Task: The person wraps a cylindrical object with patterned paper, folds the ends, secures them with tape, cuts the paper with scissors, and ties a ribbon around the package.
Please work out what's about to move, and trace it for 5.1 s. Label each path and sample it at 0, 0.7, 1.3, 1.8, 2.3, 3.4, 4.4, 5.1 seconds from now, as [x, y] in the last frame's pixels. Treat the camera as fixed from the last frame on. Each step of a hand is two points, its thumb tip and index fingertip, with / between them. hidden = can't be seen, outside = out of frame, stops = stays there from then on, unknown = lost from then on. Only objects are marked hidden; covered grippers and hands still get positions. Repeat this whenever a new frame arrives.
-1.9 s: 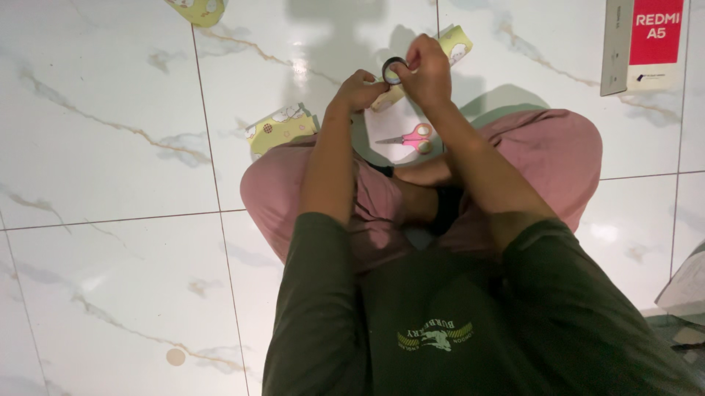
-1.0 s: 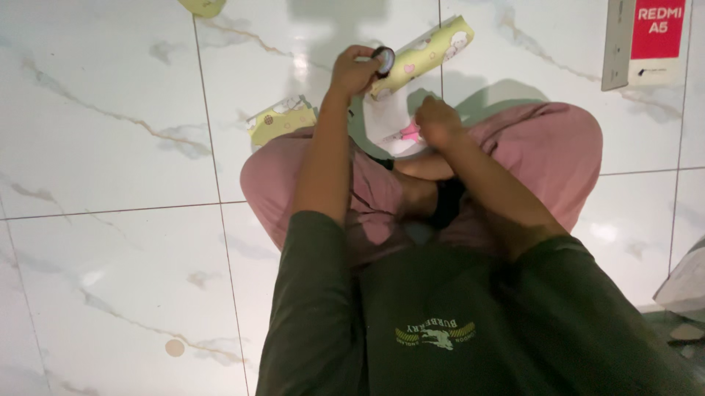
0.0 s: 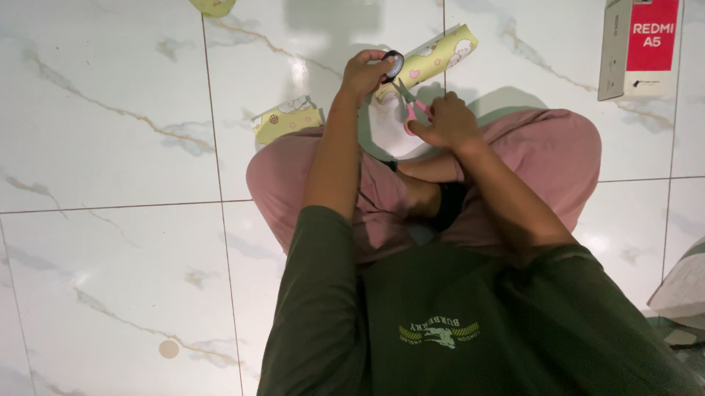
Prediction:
black tape roll: [392, 64] [393, 64] [391, 62] [393, 66] [364, 42] [350, 54] stops
pink scissors: [411, 105] [408, 101] [404, 101] [404, 99] [424, 116] hidden [430, 112] [430, 112]
cylinder wrapped in yellow paper: [428, 63] [428, 63] [428, 63] [428, 63] [428, 63] [429, 58] [428, 51] [433, 48]
yellow patterned wrapping paper sheet: [286, 120] [286, 120] [286, 120] [286, 120] [286, 120] [286, 120] [286, 120] [314, 97]
left hand: [392, 60]/[388, 59] [393, 60]/[389, 59] [389, 58]/[387, 58] [391, 62]/[388, 61] [359, 42]/[355, 43] [388, 77]/[364, 73] [377, 55]/[345, 28] [298, 87]/[292, 83]
right hand: [409, 126]/[433, 121] [410, 119]/[425, 119] [403, 123]/[427, 110] [403, 121]/[425, 110] [437, 131]/[443, 118] [400, 105]/[392, 76] [434, 74]/[442, 46] [434, 82]/[460, 59]

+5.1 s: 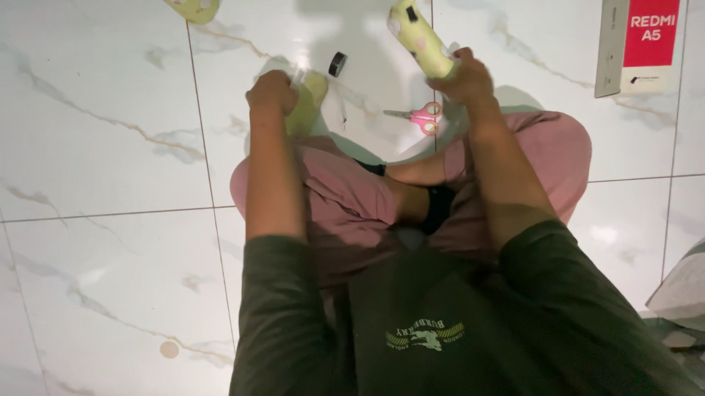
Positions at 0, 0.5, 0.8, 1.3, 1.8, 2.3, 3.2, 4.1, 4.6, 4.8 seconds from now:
pink scissors: [421, 117] [421, 117] [421, 117] [421, 117] [421, 117] [421, 117] [421, 117] [409, 119] [405, 103] [381, 121]
cylinder wrapped in yellow paper: [427, 46] [425, 30] [421, 39] [421, 50] stops
yellow patterned wrapping paper sheet: [306, 101] [356, 47] [378, 52] [405, 63] [407, 58] [383, 12] [420, 57] [352, 18] [312, 18] [297, 14]
left hand: [292, 89]/[287, 86] [329, 46]/[322, 35] [352, 43]/[355, 33] [374, 57]/[380, 44] [397, 106]/[394, 81] [332, 33]/[325, 26] [373, 96]/[375, 93] [356, 57]/outside [354, 53]/[297, 10] [342, 45]/[281, 5]
right hand: [430, 80]/[457, 57] [421, 55]/[436, 37] [423, 66]/[447, 33] [431, 48]/[426, 32] [444, 57]/[439, 48] [465, 38]/[464, 44] [472, 24]/[471, 34] [420, 120]/[430, 116] [401, 125]/[398, 119] [378, 145]/[371, 132]

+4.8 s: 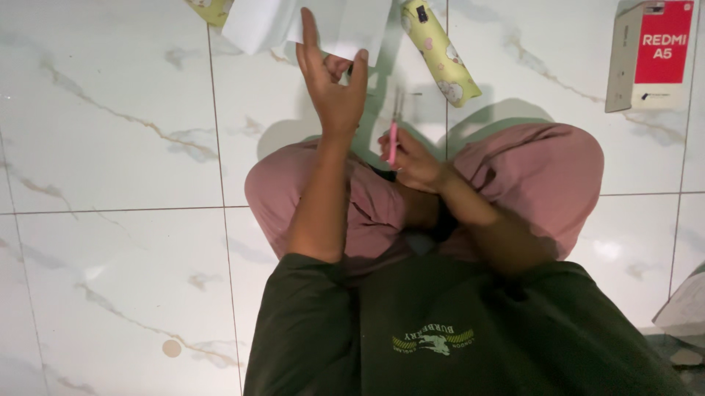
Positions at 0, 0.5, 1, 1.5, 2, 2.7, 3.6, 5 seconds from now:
pink scissors: [394, 130] [486, 88] [468, 111] [424, 157] [423, 155] [424, 155] [421, 154] [423, 146]
yellow patterned wrapping paper sheet: [325, 24] [429, 62] [427, 58] [432, 64] [437, 70] [441, 73] [444, 76] [453, 86]
left hand: [361, 56]/[305, 15] [406, 105]/[400, 41] [399, 107]/[381, 30] [402, 123]/[388, 32] [402, 129]/[395, 39] [403, 128]/[394, 40] [404, 126]/[397, 42] [411, 138]/[417, 52]
right hand: [389, 153]/[382, 141] [457, 97]/[468, 90] [451, 129]/[441, 117] [421, 180]/[420, 171] [420, 183]/[420, 176] [417, 182]/[421, 180] [421, 184]/[425, 183] [419, 175]/[417, 178]

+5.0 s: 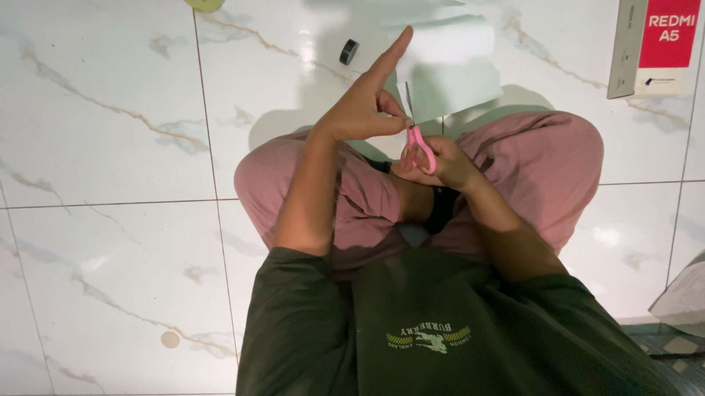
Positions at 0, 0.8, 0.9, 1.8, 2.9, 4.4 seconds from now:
yellow patterned wrapping paper sheet: [446, 66] [453, 69] [458, 72] [453, 81] [464, 92] [439, 66]
left hand: [403, 122]/[408, 30] [406, 127]/[416, 36] [408, 125]/[416, 37] [398, 94]/[413, 44] [404, 114]/[429, 55] [392, 56]/[401, 36]
right hand: [413, 160]/[410, 163] [417, 153]/[420, 160] [416, 153]/[422, 162] [410, 158]/[412, 160] [420, 153]/[424, 158] [413, 156]/[410, 155]

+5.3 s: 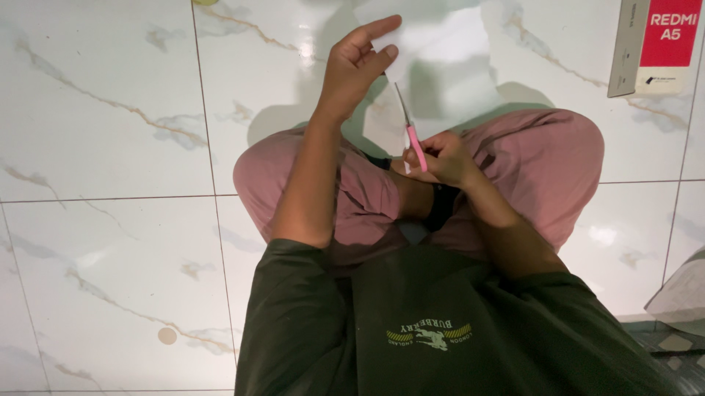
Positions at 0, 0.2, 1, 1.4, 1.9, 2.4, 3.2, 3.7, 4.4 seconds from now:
yellow patterned wrapping paper sheet: [437, 61] [439, 65] [435, 59] [441, 60] [436, 58] [434, 53] [424, 42] [434, 51] [424, 35]
left hand: [396, 52]/[396, 21] [402, 66]/[403, 29] [397, 59]/[399, 26] [403, 63]/[409, 35] [397, 52]/[397, 23] [400, 57]/[400, 28] [391, 45]/[387, 13] [395, 51]/[392, 17] [383, 43]/outside

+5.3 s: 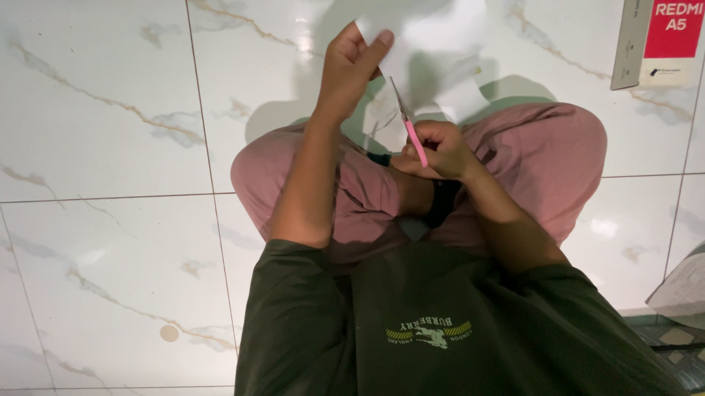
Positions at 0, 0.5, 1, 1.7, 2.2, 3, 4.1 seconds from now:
yellow patterned wrapping paper sheet: [430, 46] [437, 40] [446, 55] [436, 38] [451, 47] [420, 42] [448, 45]
left hand: [390, 34]/[389, 27] [394, 36]/[381, 60] [395, 36]/[378, 64] [384, 28]/[368, 60] [402, 43]/[384, 69] [390, 37]/[396, 41] [403, 48]/[410, 53]

